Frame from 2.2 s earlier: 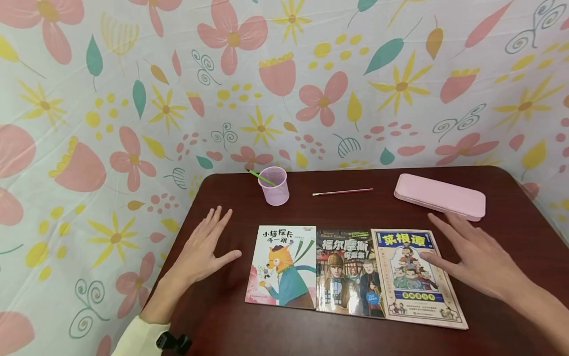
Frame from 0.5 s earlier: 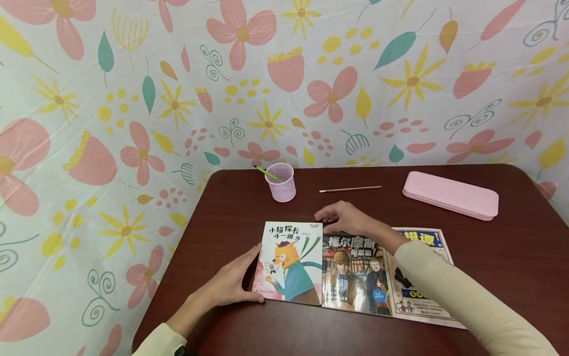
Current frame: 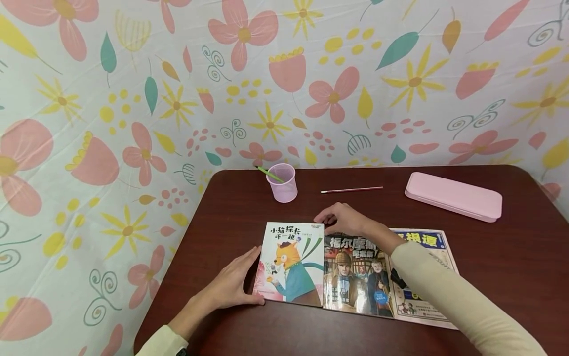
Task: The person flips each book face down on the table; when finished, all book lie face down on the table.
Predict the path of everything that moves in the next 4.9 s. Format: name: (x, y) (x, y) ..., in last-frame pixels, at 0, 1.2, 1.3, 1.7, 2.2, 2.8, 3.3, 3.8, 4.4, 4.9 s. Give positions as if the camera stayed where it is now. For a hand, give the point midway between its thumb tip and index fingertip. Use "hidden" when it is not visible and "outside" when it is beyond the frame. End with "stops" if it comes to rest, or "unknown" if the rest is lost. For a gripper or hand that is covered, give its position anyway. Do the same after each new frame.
white picture book with orange cat cover: (291, 262) (289, 260) (289, 260) (289, 259) (288, 260) (289, 257) (288, 256) (283, 251) (280, 242) (277, 234)
left hand: (274, 273) (267, 269) (267, 268) (271, 265) (270, 257) (270, 256) (269, 254) (264, 252) (260, 247) (255, 240)
right hand: (328, 228) (328, 229) (328, 229) (328, 229) (327, 230) (325, 229) (324, 226) (323, 219) (322, 214) (322, 210)

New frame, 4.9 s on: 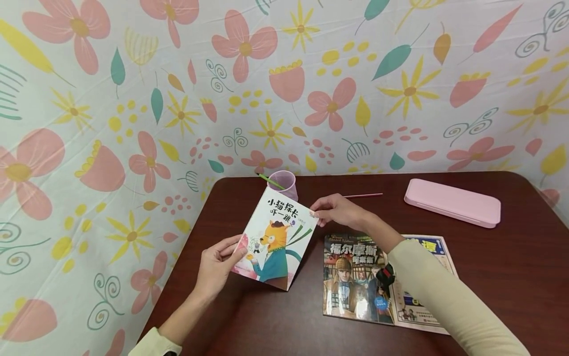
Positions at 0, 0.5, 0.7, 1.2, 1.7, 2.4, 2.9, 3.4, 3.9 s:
white picture book with orange cat cover: (276, 238) (274, 230) (275, 228) (275, 227) (281, 236) (283, 250) stops
left hand: (255, 244) (253, 243) (253, 244) (252, 247) (260, 265) (272, 282) (268, 274) (263, 265) (251, 241)
right hand: (321, 215) (319, 204) (319, 202) (317, 202) (316, 208) (315, 215) (312, 215) (313, 216) (318, 230)

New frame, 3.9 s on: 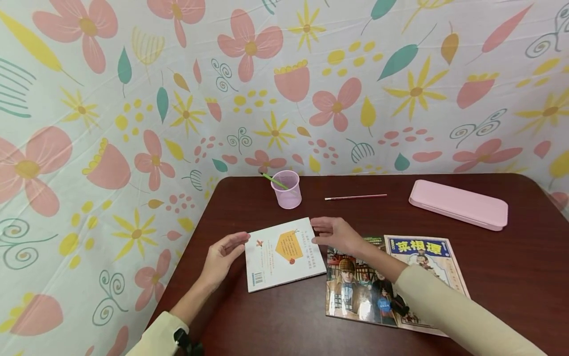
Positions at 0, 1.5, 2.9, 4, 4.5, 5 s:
white picture book with orange cat cover: (284, 253) (284, 253) (281, 251) (288, 256) (291, 260) (292, 265)
left hand: (255, 241) (258, 236) (251, 248) (263, 271) (266, 280) (266, 287)
right hand: (321, 230) (329, 264) (327, 238) (330, 225) stops

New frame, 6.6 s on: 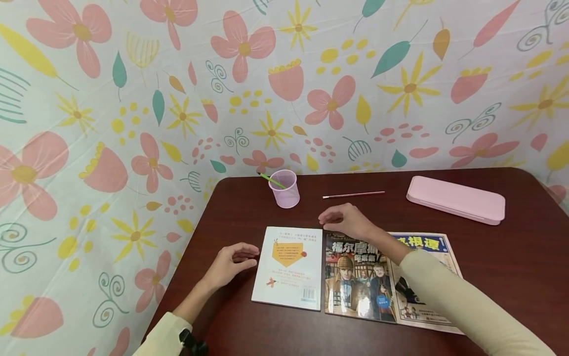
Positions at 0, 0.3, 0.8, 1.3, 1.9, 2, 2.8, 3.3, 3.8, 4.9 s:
left hand: (267, 256) (273, 241) (300, 236) (328, 265) (336, 279) (338, 285) (338, 282) stops
right hand: (332, 224) (343, 223) (369, 226) (387, 231) (386, 235) stops

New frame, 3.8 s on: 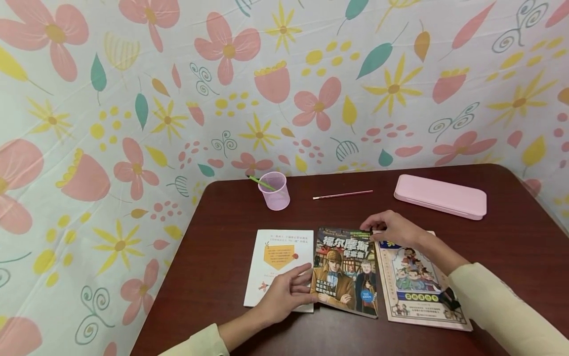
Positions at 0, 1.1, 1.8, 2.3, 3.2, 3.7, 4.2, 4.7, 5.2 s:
dark Sherlock Holmes book: (345, 271) (346, 268) (341, 257) (338, 245) (335, 227) (338, 233) (338, 241) (338, 245) (339, 247)
left hand: (325, 280) (328, 280) (325, 274) (317, 267) (302, 248) (300, 250) (305, 261) (312, 273) (320, 281)
right hand: (373, 234) (371, 235) (369, 223) (375, 211) (380, 199) (376, 202) (373, 206) (366, 207) (356, 203)

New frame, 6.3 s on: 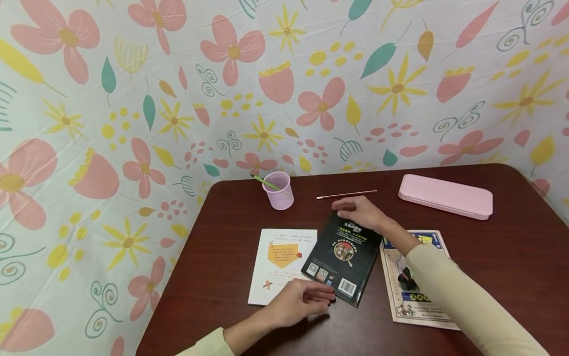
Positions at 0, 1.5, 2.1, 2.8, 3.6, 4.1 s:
dark Sherlock Holmes book: (343, 257) (344, 257) (345, 257) (347, 262) (352, 268) (352, 270)
left hand: (341, 298) (317, 256) (321, 261) (325, 272) (332, 286) (335, 293)
right hand: (345, 209) (389, 232) (389, 233) (386, 229) (379, 229) (378, 231)

